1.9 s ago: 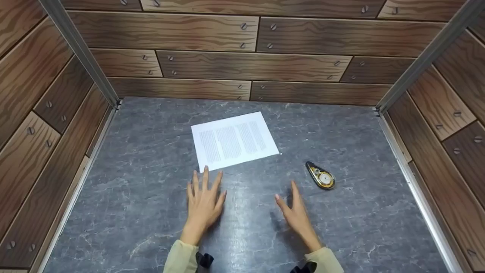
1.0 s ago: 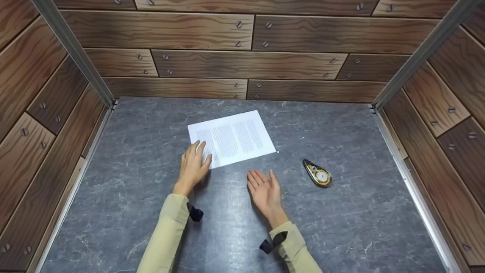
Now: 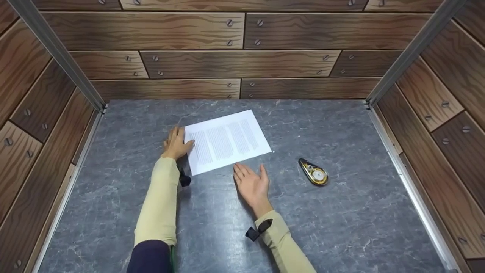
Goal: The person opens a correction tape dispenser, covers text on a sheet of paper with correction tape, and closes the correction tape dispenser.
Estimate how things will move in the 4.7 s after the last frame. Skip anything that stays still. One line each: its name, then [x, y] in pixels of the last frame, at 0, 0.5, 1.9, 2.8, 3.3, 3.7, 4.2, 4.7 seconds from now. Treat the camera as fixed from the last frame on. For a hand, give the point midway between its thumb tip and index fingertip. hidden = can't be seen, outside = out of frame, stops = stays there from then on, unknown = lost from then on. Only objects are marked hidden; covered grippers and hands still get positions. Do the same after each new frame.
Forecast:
printed sheet of white paper: [227, 141] [226, 141] [231, 143] [233, 154] [236, 158] [237, 160] [236, 169] [240, 180]
left hand: [197, 138] [198, 143] [203, 151] [214, 145] [222, 161] [227, 174] [214, 174] [217, 182]
right hand: [259, 166] [257, 165] [246, 161] [248, 157] [252, 158] [255, 159] [269, 160] [276, 158]

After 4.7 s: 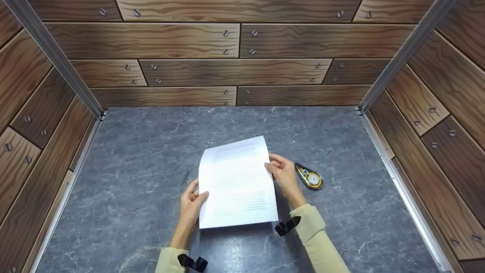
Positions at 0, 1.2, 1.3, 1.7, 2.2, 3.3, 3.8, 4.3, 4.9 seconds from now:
printed sheet of white paper: [236, 184] [241, 198] [242, 200] [242, 201] [242, 202] [241, 197] [240, 187] [239, 179] [239, 178]
left hand: [214, 187] [219, 207] [219, 209] [221, 213] [221, 217] [223, 210] [221, 199] [222, 191] [222, 190]
right hand: [271, 162] [274, 185] [274, 187] [275, 189] [275, 191] [274, 184] [272, 176] [271, 168] [271, 168]

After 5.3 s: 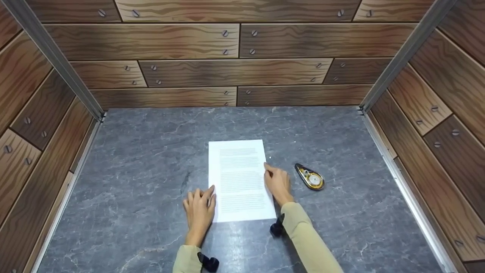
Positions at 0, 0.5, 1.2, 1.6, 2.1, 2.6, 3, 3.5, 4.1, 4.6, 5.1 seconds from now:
yellow and black correction tape dispenser: [311, 177] [311, 177] [311, 177] [307, 178] [308, 178] [306, 179] [294, 183] [266, 199] [253, 213] stops
small black dispenser cap: [297, 166] [297, 166] [298, 166] [298, 167] [298, 167] [297, 165] [285, 167] [255, 181] [246, 193] [245, 194] [242, 191]
left hand: [223, 192] [222, 191] [221, 191] [220, 192] [217, 190] [227, 183] [238, 187] [253, 188] [256, 193] [254, 194] [250, 190]
right hand: [272, 169] [273, 168] [298, 169] [310, 173] [313, 177] [312, 178] [299, 182] [270, 197] [258, 211] stops

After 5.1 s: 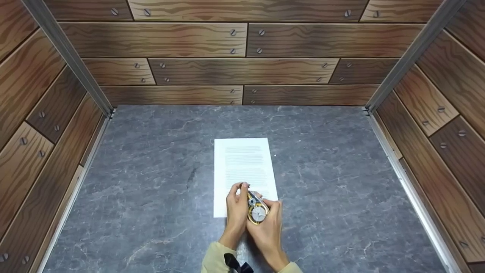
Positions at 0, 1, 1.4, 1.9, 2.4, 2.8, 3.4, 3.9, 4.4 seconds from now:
yellow and black correction tape dispenser: [257, 209] [263, 204] [266, 203] [268, 203] [269, 203] [268, 204] [268, 202] [267, 202] [260, 204]
small black dispenser cap: [247, 187] [226, 183] [215, 182] [202, 182] [191, 182] stops
left hand: [255, 187] [231, 181] [215, 180] [204, 183] [202, 181] [201, 181] [205, 180] [246, 196] [258, 200]
right hand: [261, 210] [266, 205] [269, 204] [271, 203] [272, 204] [271, 204] [272, 203] [270, 203] [263, 205]

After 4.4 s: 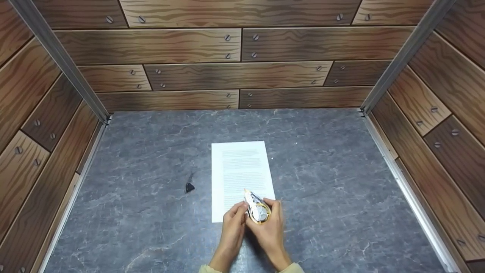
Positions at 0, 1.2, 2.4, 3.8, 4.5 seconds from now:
yellow and black correction tape dispenser: [258, 208] [253, 207] [260, 209] [261, 181] [255, 183]
left hand: [256, 203] [253, 204] [264, 211] [253, 213] [253, 213]
right hand: [261, 209] [263, 204] [271, 203] [266, 177] [260, 179]

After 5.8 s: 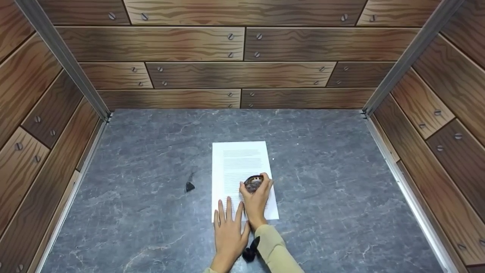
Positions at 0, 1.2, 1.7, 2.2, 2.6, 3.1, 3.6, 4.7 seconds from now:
yellow and black correction tape dispenser: [254, 183] [257, 183] [259, 183] [261, 182] [262, 183] [262, 182] [261, 182] [267, 182]
right hand: [258, 180] [262, 180] [264, 179] [265, 179] [267, 179] [267, 179] [266, 179] [272, 178]

